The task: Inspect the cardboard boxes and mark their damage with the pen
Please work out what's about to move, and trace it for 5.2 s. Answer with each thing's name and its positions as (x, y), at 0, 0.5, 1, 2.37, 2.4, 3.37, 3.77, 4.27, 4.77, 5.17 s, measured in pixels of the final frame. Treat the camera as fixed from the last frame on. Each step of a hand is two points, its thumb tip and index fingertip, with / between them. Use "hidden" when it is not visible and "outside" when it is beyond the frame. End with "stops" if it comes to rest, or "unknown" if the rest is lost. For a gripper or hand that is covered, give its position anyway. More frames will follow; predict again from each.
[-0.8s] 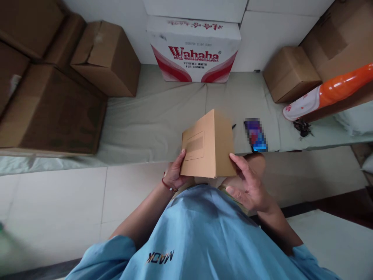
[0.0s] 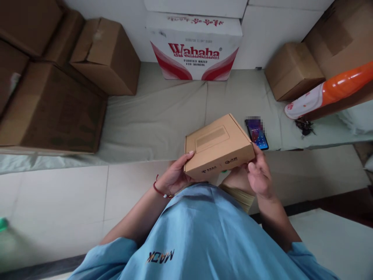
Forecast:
flat printed cardboard box: (219, 148) (230, 151) (230, 160) (208, 154) (206, 152) (197, 140) (196, 138) stops
black and clear pen: (227, 126) (227, 126) (227, 126) (227, 126) (227, 126) (240, 107) (171, 139) (167, 145) (161, 143) (160, 144)
left hand: (197, 152)/(203, 154) (205, 171)/(200, 147) (202, 165)/(196, 139) (189, 153)/(184, 141) (188, 151)/(183, 141) (178, 143)/(170, 136) (177, 139)/(174, 130) stops
right hand: (250, 162)/(247, 142) (240, 169)/(241, 153) (247, 153)/(239, 143) (234, 155)/(232, 150) (233, 155)/(231, 151) (243, 118)/(250, 120) (186, 143)/(189, 142) (187, 148)/(185, 146) (186, 151)/(185, 155) (184, 151)/(184, 155)

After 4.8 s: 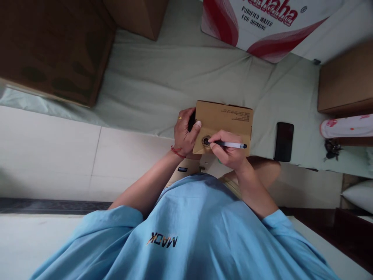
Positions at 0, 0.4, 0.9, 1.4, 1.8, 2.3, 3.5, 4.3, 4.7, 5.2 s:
right hand: (212, 143)/(210, 147) (211, 142)/(209, 146) (211, 141)/(209, 145) (212, 140)/(210, 143) (211, 140)/(210, 143) (211, 141)/(210, 145) (215, 145)/(213, 150) (213, 144)/(211, 149) (213, 145)/(211, 151) (219, 139)/(216, 143)

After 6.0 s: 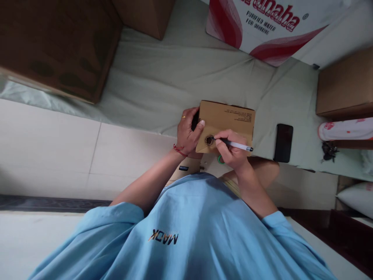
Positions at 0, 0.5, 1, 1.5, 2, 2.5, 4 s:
flat printed cardboard box: (226, 128) (227, 129) (235, 135) (237, 134) (237, 146) (237, 137) (235, 143)
black and clear pen: (233, 144) (274, 146) (263, 135) stops
black smartphone: (284, 143) (284, 143) (285, 143) (281, 143) (280, 151) (241, 154) (307, 147)
left hand: (204, 122)/(202, 109) (198, 121)/(196, 115) (196, 146)/(194, 151) (207, 147)/(201, 146) (205, 146)/(201, 144) (202, 140)/(201, 142) (209, 142)/(200, 144)
right hand: (217, 140)/(214, 141) (265, 141)/(263, 135) (275, 143)/(290, 133) (269, 146)/(285, 145) (269, 152)/(284, 151) (229, 165)/(252, 146) (296, 141)/(309, 145)

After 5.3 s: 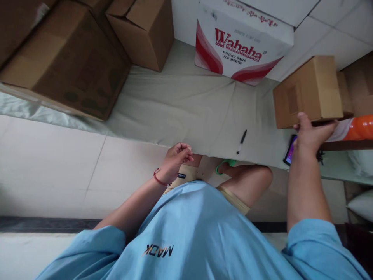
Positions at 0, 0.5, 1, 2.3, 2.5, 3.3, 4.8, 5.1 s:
taped cardboard box with torn corner: (142, 31) (142, 31) (142, 31) (155, 48) (164, 82) (235, 152) (221, 160) (232, 145)
left hand: (195, 149)/(189, 149) (180, 149)/(175, 149) unknown

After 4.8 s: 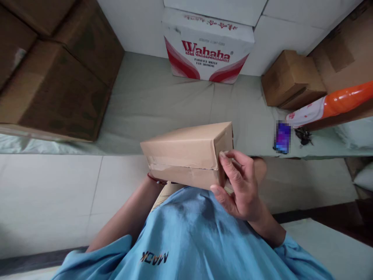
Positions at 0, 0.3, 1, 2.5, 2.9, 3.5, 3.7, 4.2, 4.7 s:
taped cardboard box with torn corner: (189, 154) (212, 141) (216, 149) (216, 141) (207, 137) (193, 131) stops
black and clear pen: (227, 136) (227, 136) (227, 136) (227, 136) (227, 136) (230, 134) (237, 128) (230, 95) (201, 74)
right hand: (213, 188)/(225, 154) (255, 151)/(252, 140) (256, 155)/(256, 145) (233, 176)/(248, 150) (215, 182)/(206, 171) (234, 134)/(231, 134) (238, 130)/(239, 130) (212, 102)/(217, 103) (201, 95)/(211, 110)

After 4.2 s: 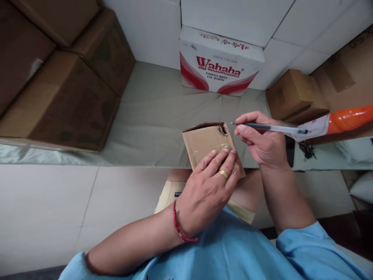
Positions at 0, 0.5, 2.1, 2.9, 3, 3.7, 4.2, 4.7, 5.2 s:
black and clear pen: (269, 128) (249, 111) (250, 136) (247, 140) (247, 140) (247, 140) hidden hidden hidden
black smartphone: (290, 152) (290, 152) (290, 152) (287, 149) (285, 149) (263, 148) (256, 163) (254, 175) (257, 176)
left hand: (233, 178)/(240, 162) (233, 180)/(239, 162) (232, 177)/(238, 168) (229, 184)/(236, 181) (224, 185)/(233, 182) (215, 183)/(227, 176) stops
right hand: (236, 124)/(238, 123) (226, 117)/(230, 128) (240, 140)/(245, 145) (277, 152)/(292, 158) unknown

